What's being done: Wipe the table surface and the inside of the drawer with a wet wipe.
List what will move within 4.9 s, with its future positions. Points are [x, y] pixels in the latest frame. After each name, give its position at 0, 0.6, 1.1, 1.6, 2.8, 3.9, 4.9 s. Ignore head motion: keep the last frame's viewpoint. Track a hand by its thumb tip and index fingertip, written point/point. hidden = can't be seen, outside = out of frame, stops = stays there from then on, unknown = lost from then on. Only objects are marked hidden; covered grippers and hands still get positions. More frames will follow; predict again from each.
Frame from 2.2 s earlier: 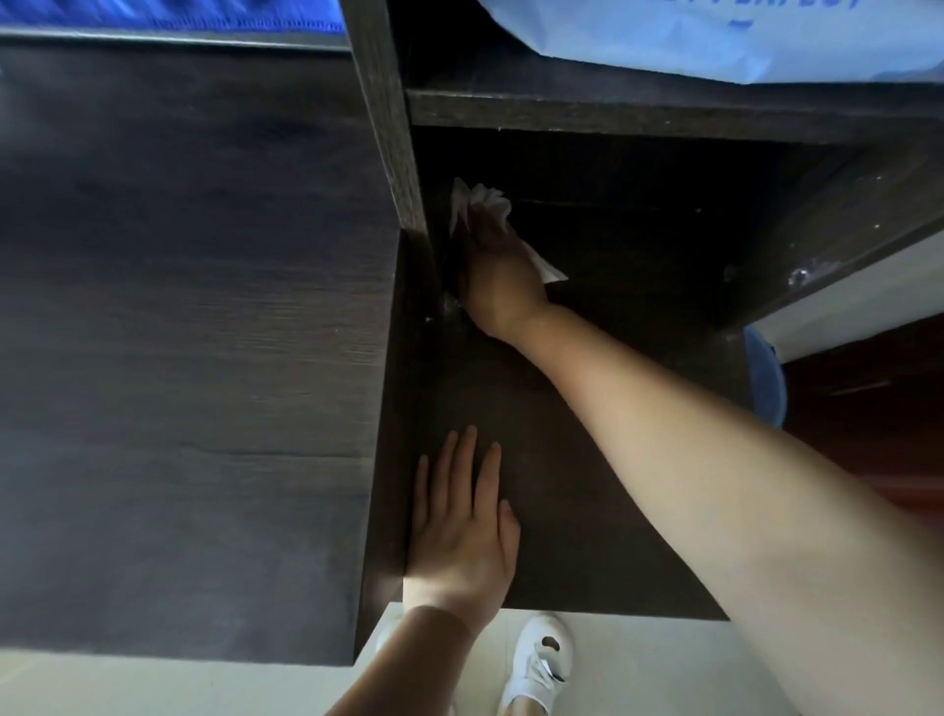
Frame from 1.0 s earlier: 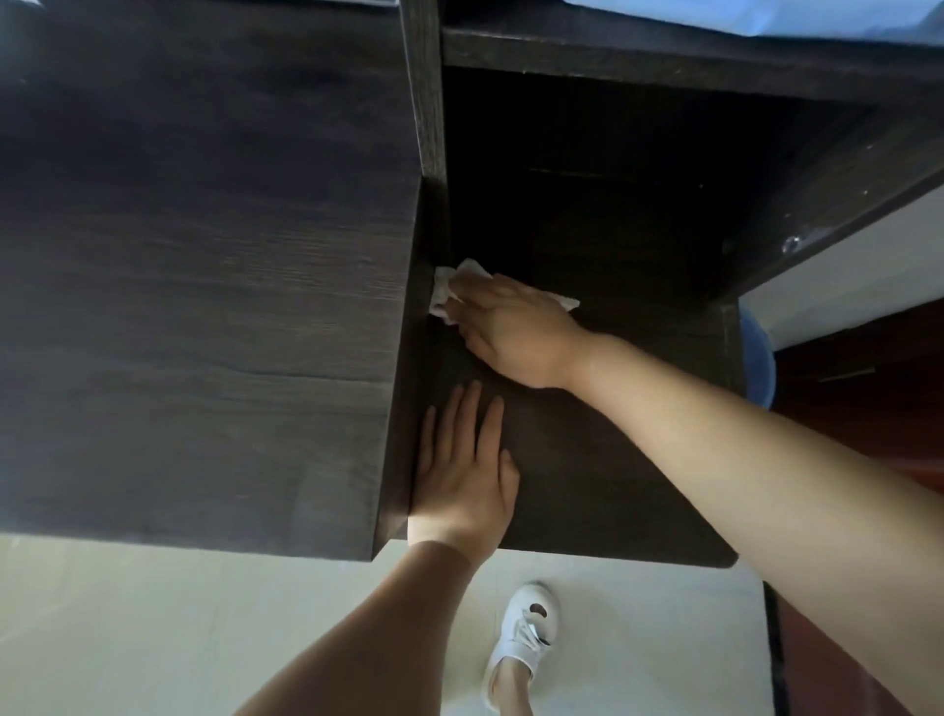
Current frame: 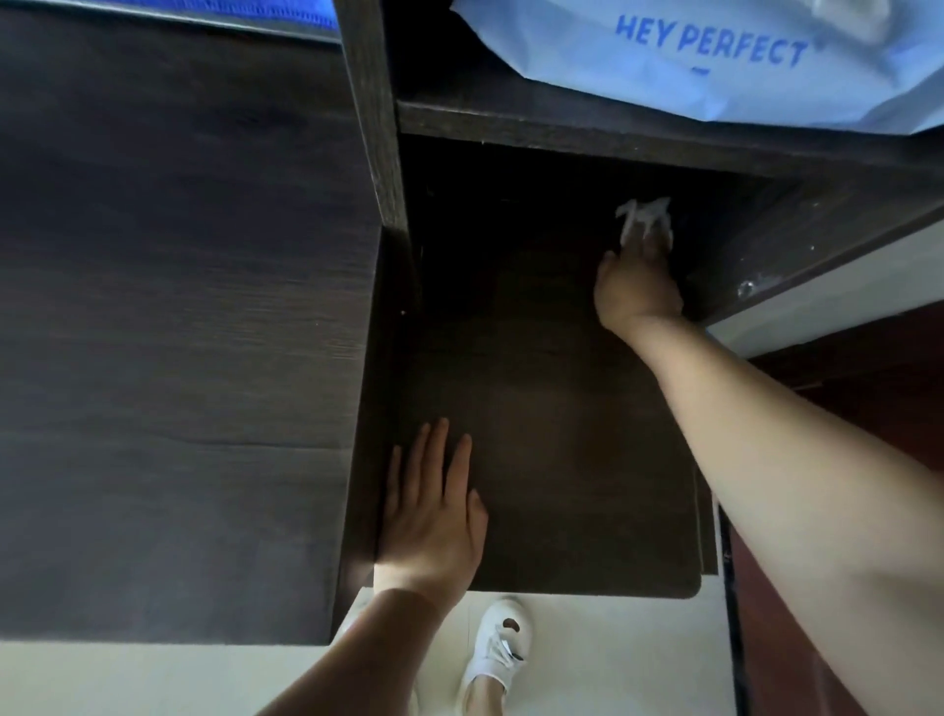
white wet wipe: [646, 221] [631, 325] [689, 389] [652, 475] [437, 439] [257, 591] [571, 551]
left hand: [467, 485]/[457, 436] [469, 484]/[457, 434] [467, 487]/[453, 439] [471, 495]/[457, 437] [277, 612]/[278, 546] [262, 662]/[293, 586] [477, 560]/[480, 510]
right hand: [610, 252]/[640, 219] [591, 365]/[621, 313] [636, 423]/[670, 379] [591, 515]/[613, 466] [420, 484]/[404, 423] [333, 627]/[298, 578] [519, 597]/[518, 536]

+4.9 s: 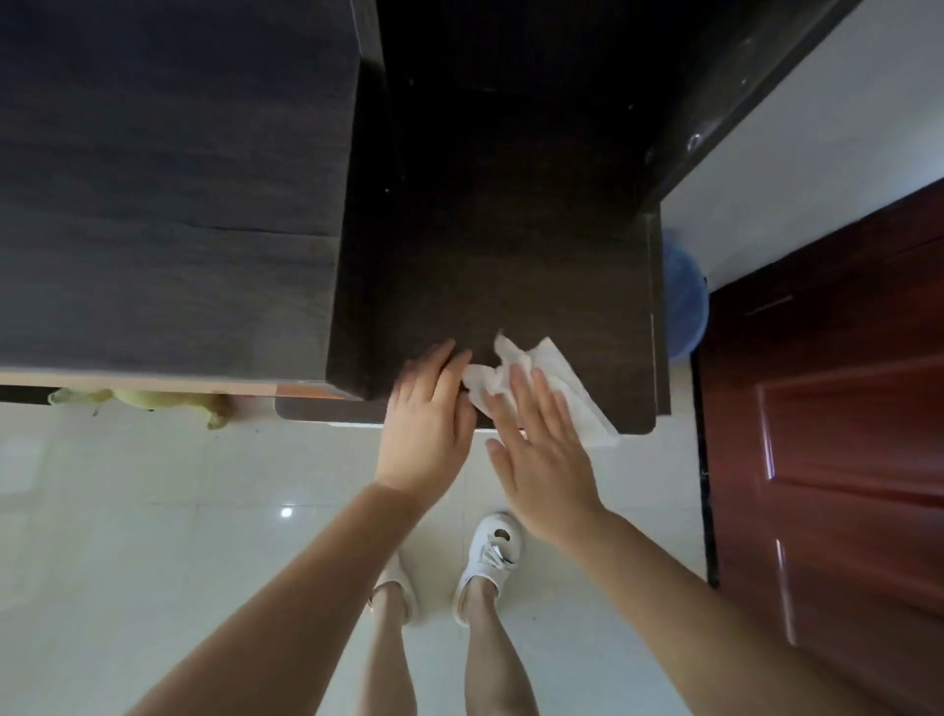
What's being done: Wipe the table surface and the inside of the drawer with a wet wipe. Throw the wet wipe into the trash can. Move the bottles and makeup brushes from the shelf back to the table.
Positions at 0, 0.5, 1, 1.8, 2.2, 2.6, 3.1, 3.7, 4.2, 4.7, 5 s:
white wet wipe: [537, 381] [571, 319] [778, 402] outside [808, 276] [665, 300] [665, 300] [665, 300] hidden hidden hidden
left hand: [456, 392]/[459, 360] [445, 361]/[434, 329] [544, 358]/[559, 297] outside [734, 334]/[715, 315] [624, 379]/[617, 353] [699, 325]/[676, 302] outside/[884, 191] outside unknown
right hand: [493, 426]/[494, 388] [521, 370]/[522, 322] [791, 357]/[782, 279] outside [818, 292]/[797, 277] [640, 304]/[634, 287] [715, 285]/[709, 252] outside unknown

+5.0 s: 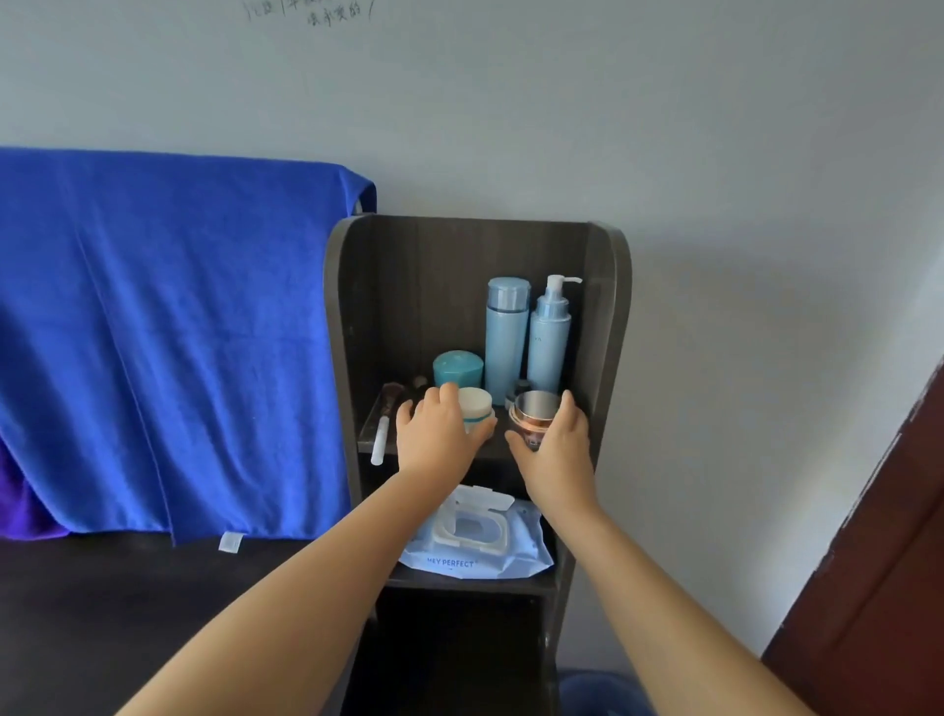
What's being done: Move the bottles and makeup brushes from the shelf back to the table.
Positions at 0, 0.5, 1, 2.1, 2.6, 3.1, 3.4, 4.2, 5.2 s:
small white cream jar: [474, 407] [475, 399] [253, 561] [277, 568] stops
jar with rose-gold lid: [534, 415] [539, 411] [356, 566] [339, 575] stops
teal jar: [459, 369] [459, 369] [459, 369] [459, 369] [459, 369] [462, 369] [407, 407] [243, 607] hidden
small square bottle with black cap: hidden hidden [517, 400] [517, 400] [517, 400] [522, 399] [489, 434] [292, 615] [296, 617]
white-handled makeup brush: [383, 425] [383, 425] [383, 425] [383, 425] [383, 425] [383, 425] [383, 425] [383, 425] [382, 461]
left hand: [489, 409]/[454, 385] [502, 407]/[460, 372] [288, 576]/[248, 541] [261, 537]/[255, 505] [455, 385]/[440, 332] [473, 388]/[447, 344] [426, 425]/[408, 365] [247, 630]/[246, 577] [382, 413]/[384, 369]
right hand: [510, 431]/[567, 388] [509, 432]/[557, 379] [329, 606]/[358, 528] [278, 559]/[313, 520] [502, 402]/[520, 375] [509, 400]/[538, 396] [472, 449]/[499, 429] [283, 627]/[304, 614] [415, 398]/[441, 405]

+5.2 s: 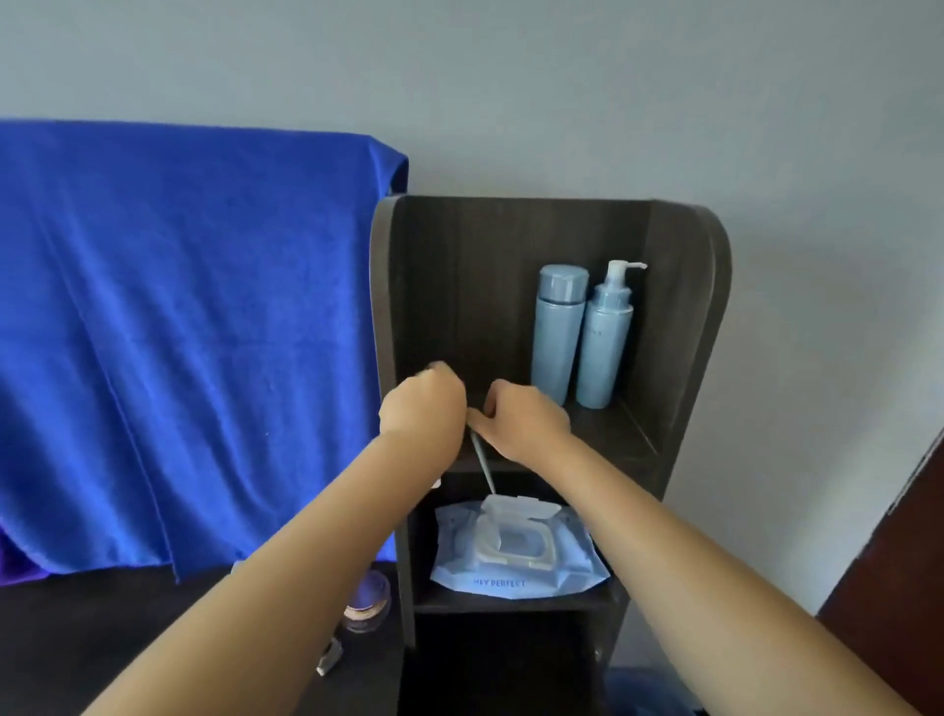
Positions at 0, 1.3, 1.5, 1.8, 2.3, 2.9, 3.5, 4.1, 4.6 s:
white-handled makeup brush: [435, 481] [152, 603] [178, 633] [185, 638] [187, 622] stops
green-handled makeup brush: [481, 455] [189, 630] [212, 653] [217, 651] [225, 612] [225, 612] [225, 612] [225, 612] hidden
tall blue capped bottle: [556, 332] [556, 332] [556, 332] [556, 332] [556, 332] [558, 321] [530, 344] outside outside
blue pump bottle: [605, 338] [605, 338] [605, 338] [605, 338] [605, 338] [606, 329] [602, 350] [157, 514] [93, 585]
left hand: [431, 426]/[428, 374] [132, 597]/[129, 611] [158, 620]/[151, 633] [167, 627]/[148, 635] [263, 468]/[258, 445] [574, 351]/[534, 310] [547, 367]/[519, 329] outside outside
right hand: [463, 406]/[490, 412] [176, 605]/[177, 617] [198, 623]/[206, 636] [195, 620]/[224, 625] [325, 456]/[343, 446] [587, 350]/[624, 328] [577, 378]/[607, 353] [120, 560]/[165, 519] [58, 622]/[94, 594]

